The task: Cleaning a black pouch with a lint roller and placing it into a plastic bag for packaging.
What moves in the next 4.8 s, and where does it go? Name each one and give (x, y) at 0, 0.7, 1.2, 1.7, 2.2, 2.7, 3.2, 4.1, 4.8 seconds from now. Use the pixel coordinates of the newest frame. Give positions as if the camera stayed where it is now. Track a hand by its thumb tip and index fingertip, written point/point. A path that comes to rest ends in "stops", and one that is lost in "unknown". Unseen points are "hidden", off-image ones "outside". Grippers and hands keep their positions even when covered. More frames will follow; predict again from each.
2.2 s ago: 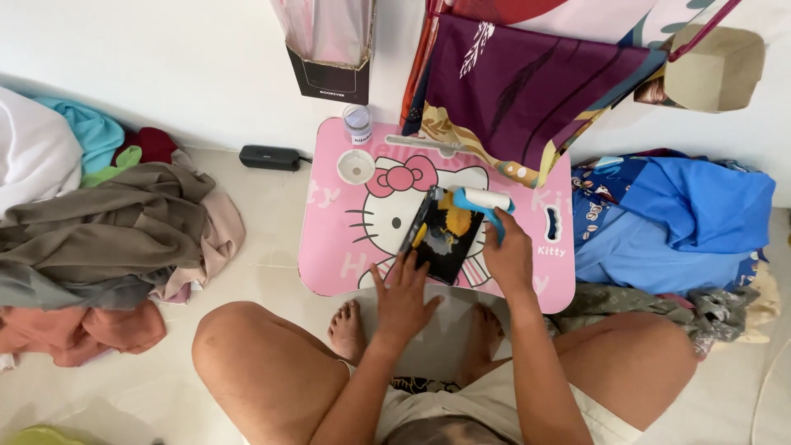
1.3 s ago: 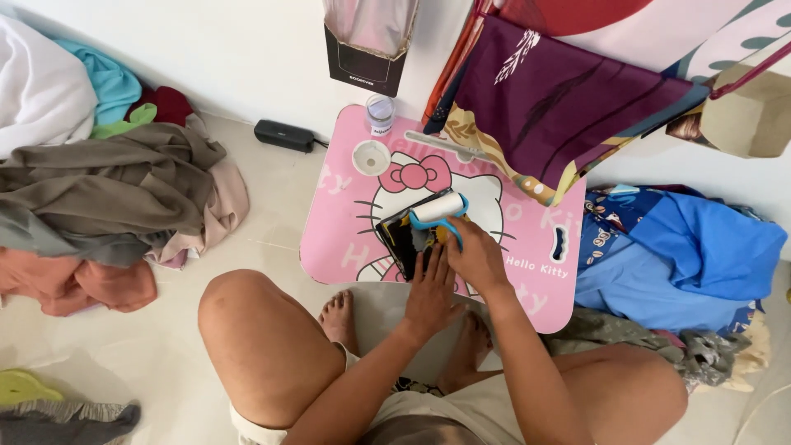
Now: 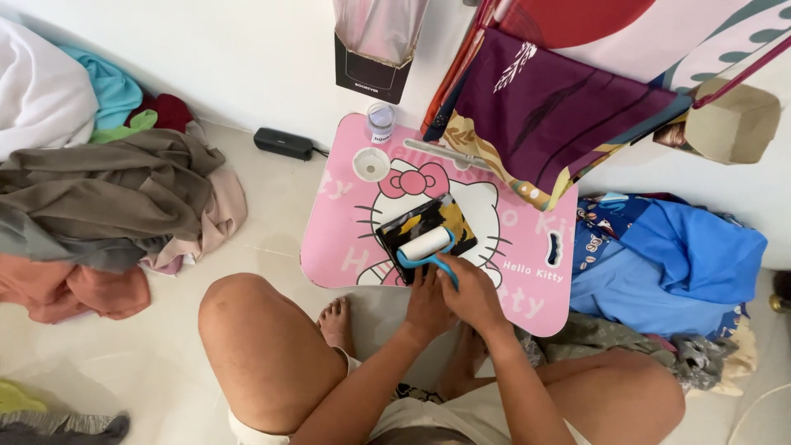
blue lint roller with white roll: (429, 253) (412, 220) (453, 240) (451, 205) (518, 252) (432, 245) (405, 212) (513, 221) (736, 174)
black pouch with yellow leaf print: (424, 236) (424, 236) (421, 237) (418, 242) (414, 235) (407, 234) (407, 232) (414, 243) (433, 264)
left hand: (463, 309)/(453, 271) (466, 308)/(458, 264) (463, 314)/(454, 261) (459, 315)/(452, 260) (447, 273)/(434, 256) (482, 282)/(469, 261) (494, 288)/(474, 255) (497, 306)/(479, 256) (420, 252)/(427, 218)
right hand: (440, 272)/(437, 257) (421, 236)/(419, 222) (457, 258)/(459, 242) (455, 220)/(458, 205) (524, 276)/(528, 260) (448, 262)/(439, 250) (424, 222)/(412, 212) (528, 256)/(532, 228) (719, 200)/(742, 183)

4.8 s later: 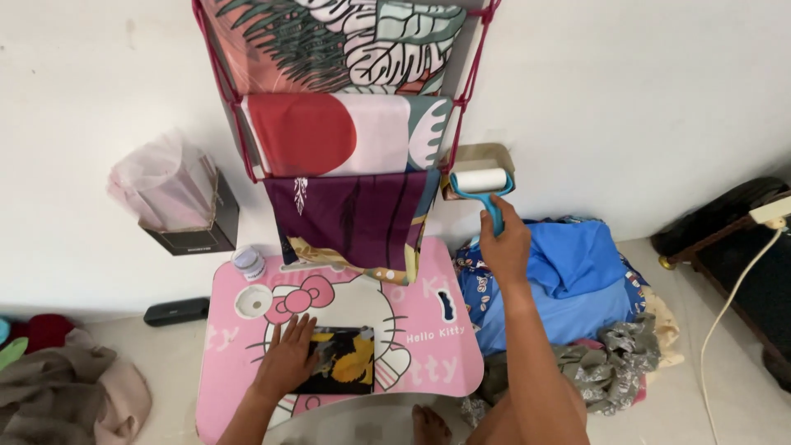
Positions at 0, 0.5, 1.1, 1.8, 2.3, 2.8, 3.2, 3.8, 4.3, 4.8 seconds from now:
blue lint roller with white roll: (483, 194) (471, 184) (471, 184) (471, 184) (471, 184) (485, 192) (497, 187) (318, 354) (264, 339) (308, 329)
black pouch with yellow leaf print: (332, 360) (326, 343) (325, 348) (331, 320) (326, 327) (330, 334) (324, 338) (316, 329) (313, 325) (309, 328)
left hand: (317, 353)/(310, 319) (302, 333)/(301, 306) (297, 334)/(295, 320) (302, 359)/(301, 327) (364, 369)/(344, 329) (404, 347)/(377, 315) (400, 371)/(380, 330) (382, 365)/(371, 357) (366, 342)/(363, 340) (363, 345)/(365, 332)
right hand: (485, 216)/(493, 198) (377, 309)/(370, 293) (354, 331)/(356, 320) (369, 348)/(353, 333) (389, 345)/(382, 313) (486, 234)/(513, 210) (497, 215)/(510, 193) (345, 368)/(334, 351) (288, 342)/(277, 333) (342, 333)/(328, 325)

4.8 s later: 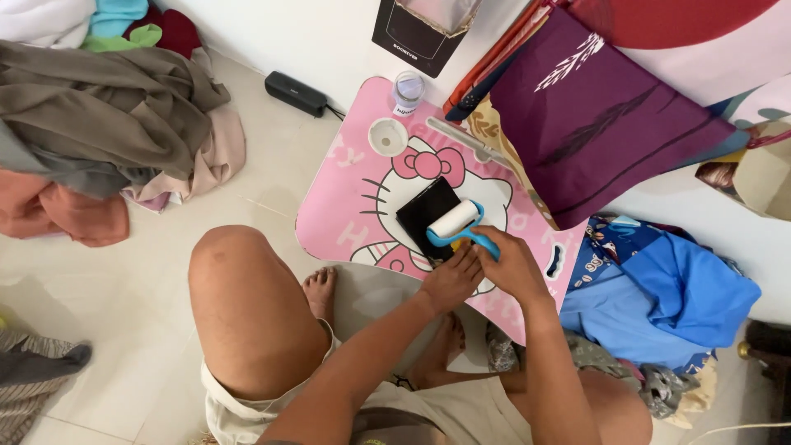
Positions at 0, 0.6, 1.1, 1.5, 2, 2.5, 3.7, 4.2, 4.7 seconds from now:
blue lint roller with white roll: (461, 229) (452, 220) (424, 225) (457, 227) (441, 199) (437, 243) (477, 252) (444, 250) (475, 274)
left hand: (479, 270)/(486, 261) (483, 272)/(485, 266) (466, 280)/(458, 282) (477, 273)/(485, 262) (486, 271)/(492, 261) (476, 277)/(473, 276) (432, 220)/(440, 191) stops
right hand: (481, 252)/(471, 235) (469, 247)/(465, 227) (437, 243)/(431, 225) (477, 249)/(471, 230) (458, 218)/(453, 202) (452, 263)/(443, 245) (496, 276)/(489, 253) (462, 275)/(454, 252) (495, 299)/(489, 277)

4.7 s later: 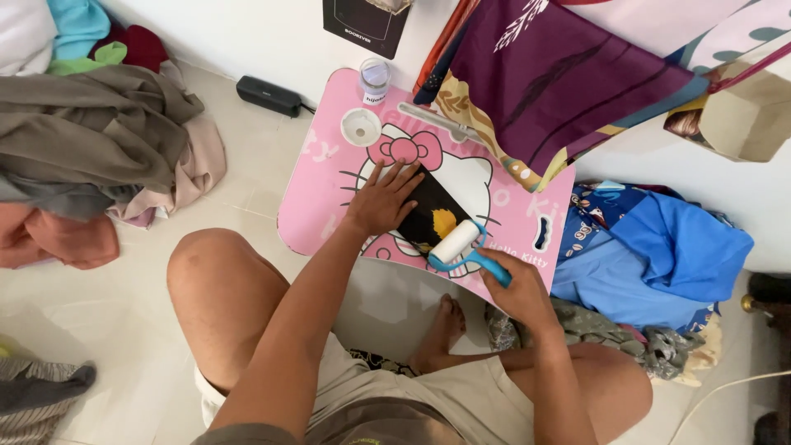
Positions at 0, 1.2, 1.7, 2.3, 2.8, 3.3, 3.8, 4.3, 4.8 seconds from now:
blue lint roller with white roll: (463, 251) (781, 177) (733, 158) (744, 151) stops
black pouch with yellow leaf print: (428, 216) (443, 228) (439, 225) (444, 220) stops
left hand: (416, 201)/(421, 174) (433, 214)/(441, 183) (429, 214)/(435, 181) (436, 222)/(418, 192) (390, 140)/(395, 134) (391, 82)/(386, 78) (388, 76)/(387, 78) (392, 70)/(392, 71) (463, 151)/(473, 149)
right hand: (485, 273)/(477, 252) (777, 221)/outside (737, 190)/(767, 173) outside/(775, 278) (599, 265)/(606, 267) (520, 230)/(512, 229) (490, 225)/(482, 224) (500, 227)/(492, 224) (494, 205)/(490, 195)

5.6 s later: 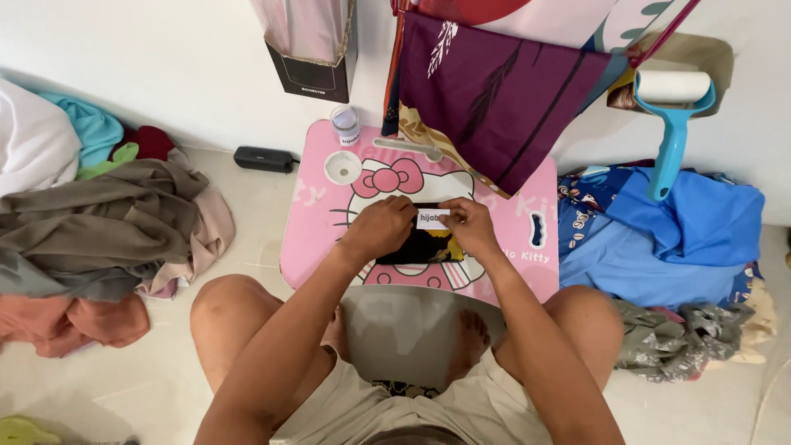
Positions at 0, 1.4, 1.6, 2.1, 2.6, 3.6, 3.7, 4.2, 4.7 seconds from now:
white hijabku label: (434, 219) (416, 221) (415, 222) (413, 219) (414, 219) (421, 236) (419, 235) stops
left hand: (408, 222)/(410, 213) (409, 273)/(405, 243) (407, 274)/(403, 246) (403, 272)/(403, 243) (402, 274)/(402, 241) (404, 289)/(405, 249) (403, 287)/(404, 248) (400, 282)/(403, 249) (396, 279)/(402, 251)
right hand: (441, 219)/(439, 207) (423, 246)/(421, 240) (423, 245)/(424, 237) (420, 248)/(421, 231) (411, 254)/(411, 232) (415, 291)/(427, 246) (414, 287)/(425, 246) (419, 255)/(424, 245) (418, 245)/(417, 241)

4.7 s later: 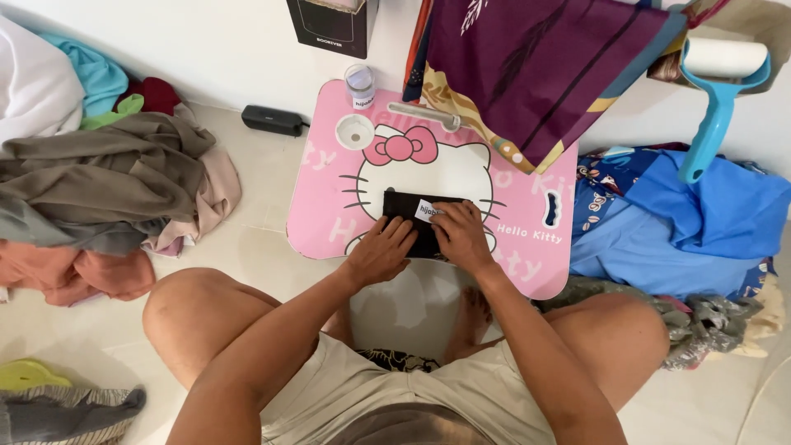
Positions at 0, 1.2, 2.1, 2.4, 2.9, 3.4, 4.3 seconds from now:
left hand: (406, 259)/(414, 230) (399, 250)/(420, 229) (394, 260)/(417, 231) (396, 260)/(412, 235) (399, 253)/(414, 226) (400, 255)/(409, 232) (406, 230)/(413, 209)
right hand: (431, 225)/(431, 220) (438, 268)/(428, 228) (446, 265)/(435, 234) (447, 263)/(437, 237) (453, 256)/(440, 237) (453, 255)/(443, 238) (461, 239)/(456, 214)

